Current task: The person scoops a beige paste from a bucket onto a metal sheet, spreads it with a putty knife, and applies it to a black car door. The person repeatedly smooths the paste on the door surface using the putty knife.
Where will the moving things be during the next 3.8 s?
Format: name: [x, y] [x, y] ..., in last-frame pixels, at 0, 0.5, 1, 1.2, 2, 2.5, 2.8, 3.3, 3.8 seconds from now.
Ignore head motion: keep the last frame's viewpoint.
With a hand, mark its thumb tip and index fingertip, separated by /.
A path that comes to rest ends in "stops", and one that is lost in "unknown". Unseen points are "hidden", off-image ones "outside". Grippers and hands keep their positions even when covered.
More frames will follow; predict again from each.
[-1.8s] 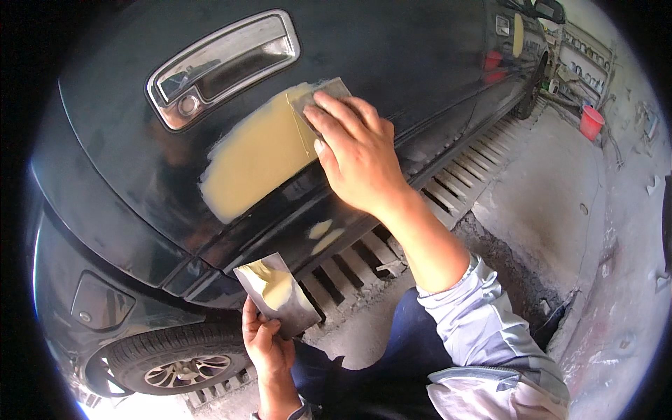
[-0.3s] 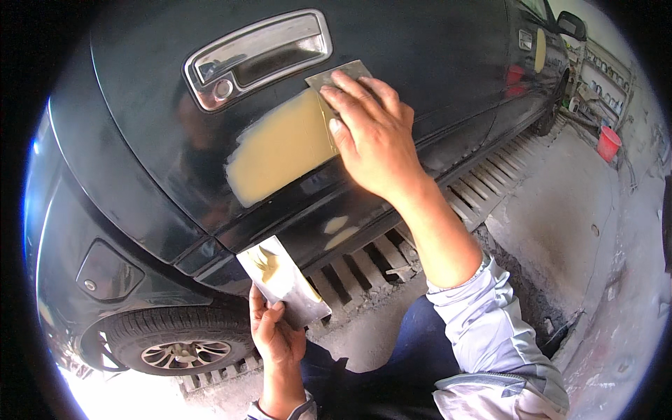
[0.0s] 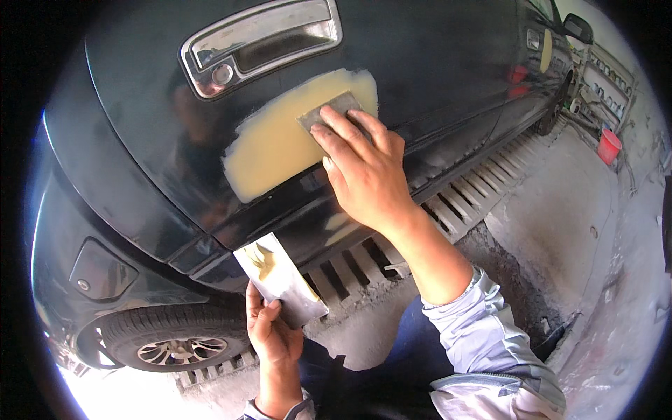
metal putty spreader: [338, 128] [348, 174] [339, 240] [393, 118] [380, 173] [401, 155] [374, 149] [298, 239] [359, 259]
metal sheet with beige paste: [280, 280] [282, 276] [274, 267] [282, 272] [282, 270] [273, 276] [258, 286] [249, 285] [261, 288]
left hand: [275, 305]/[259, 269] [278, 302]/[262, 265] [269, 298]/[246, 255] [276, 300]/[256, 259] [276, 294]/[260, 257] [268, 302]/[249, 263] [255, 312]/[236, 277] [247, 311]/[228, 274] [257, 313]/[238, 274]
right hand: [335, 164]/[320, 132] [339, 198]/[331, 175] [354, 273]/[342, 251] [379, 145]/[382, 110] [371, 200]/[369, 173] [386, 170]/[402, 141] [353, 163]/[372, 135] [295, 273]/[292, 231] [360, 282]/[355, 253]

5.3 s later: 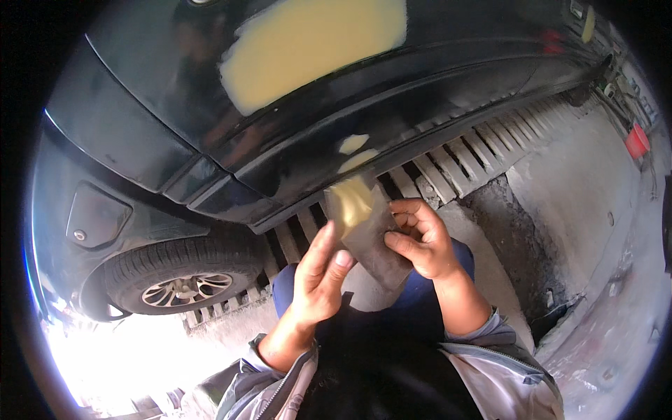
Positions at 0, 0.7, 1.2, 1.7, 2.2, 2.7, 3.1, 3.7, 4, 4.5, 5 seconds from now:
metal putty spreader: [380, 241] [383, 233] [379, 217] [400, 195] [386, 197] [402, 211] [428, 220] [432, 229] [427, 231] [463, 251] hidden
metal sheet with beige paste: [355, 215] [355, 263] [341, 230] [310, 243] [310, 270] [324, 250] [373, 208] [364, 186] [362, 177] [344, 215] [639, 146]
left hand: [344, 260]/[333, 218] [329, 262]/[334, 242] [327, 240]/[323, 218] [299, 254]/[297, 237] [301, 278]/[304, 263] [313, 252]/[319, 245] [358, 201]/[364, 197] [353, 180]/[355, 174] [345, 172]/[351, 168] [326, 212]/[342, 200] [636, 142]/[633, 128]
right hand: [388, 240]/[388, 207] [400, 259]/[384, 244] [375, 247]/[372, 232] [393, 207]/[400, 195] [381, 207]/[385, 196] [406, 211]/[402, 197] [439, 220]/[433, 206] [444, 230]/[438, 215] [440, 233]/[433, 218] [474, 251]/[466, 236] unknown

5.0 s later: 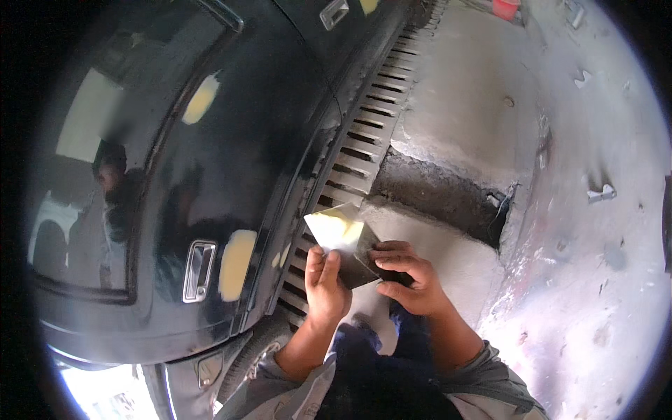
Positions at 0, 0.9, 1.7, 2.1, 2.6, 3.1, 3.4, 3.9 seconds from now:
metal putty spreader: [378, 258] [458, 132] [486, 61] [514, 8] [461, 24] [345, 21] [306, 77] [238, 99]
metal sheet with beige paste: [342, 245] [400, 97] outside [452, 32] [431, 86] [306, 74] [235, 103] [243, 215]
left hand: [333, 254]/[332, 245] [377, 94]/[387, 86] [428, 19]/outside [433, 74]/[437, 43] [407, 85]/[401, 61] [295, 88]/[282, 71] [234, 133]/[214, 111] [238, 231]/[227, 218]
right hand: [377, 289]/[378, 263] [488, 146]/[462, 102] [501, 64]/[487, 31] [527, 14]/outside [492, 52]/[455, 7] [371, 54]/[333, 32] [328, 93]/[296, 78] [251, 124]/[225, 114]

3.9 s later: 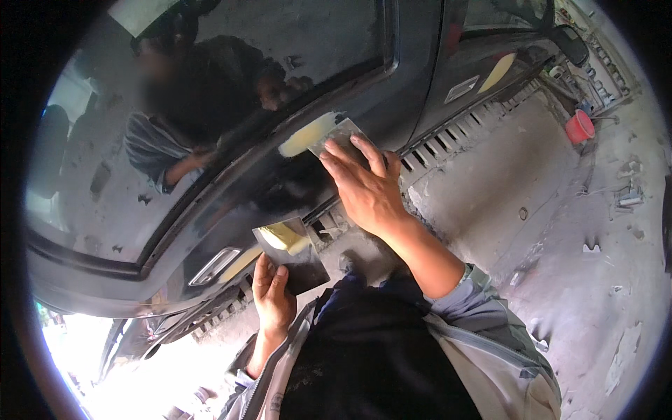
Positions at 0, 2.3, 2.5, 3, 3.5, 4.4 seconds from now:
metal putty spreader: [344, 149] [337, 142] [341, 142] [335, 145] [334, 246] [313, 181]
metal sheet with beige paste: [291, 255] [290, 254] [290, 254] [289, 255] [276, 226] [246, 244]
left hand: [282, 270]/[272, 245] [279, 267]/[274, 242] [280, 267]/[275, 242] [279, 266]/[272, 240] [266, 244]/[255, 213] [236, 262]/[224, 234]
right hand: [341, 182]/[325, 158] [331, 175]/[318, 150] [334, 173]/[320, 149] [329, 175]/[315, 148] [341, 277]/[324, 244] [308, 206]/[294, 182]

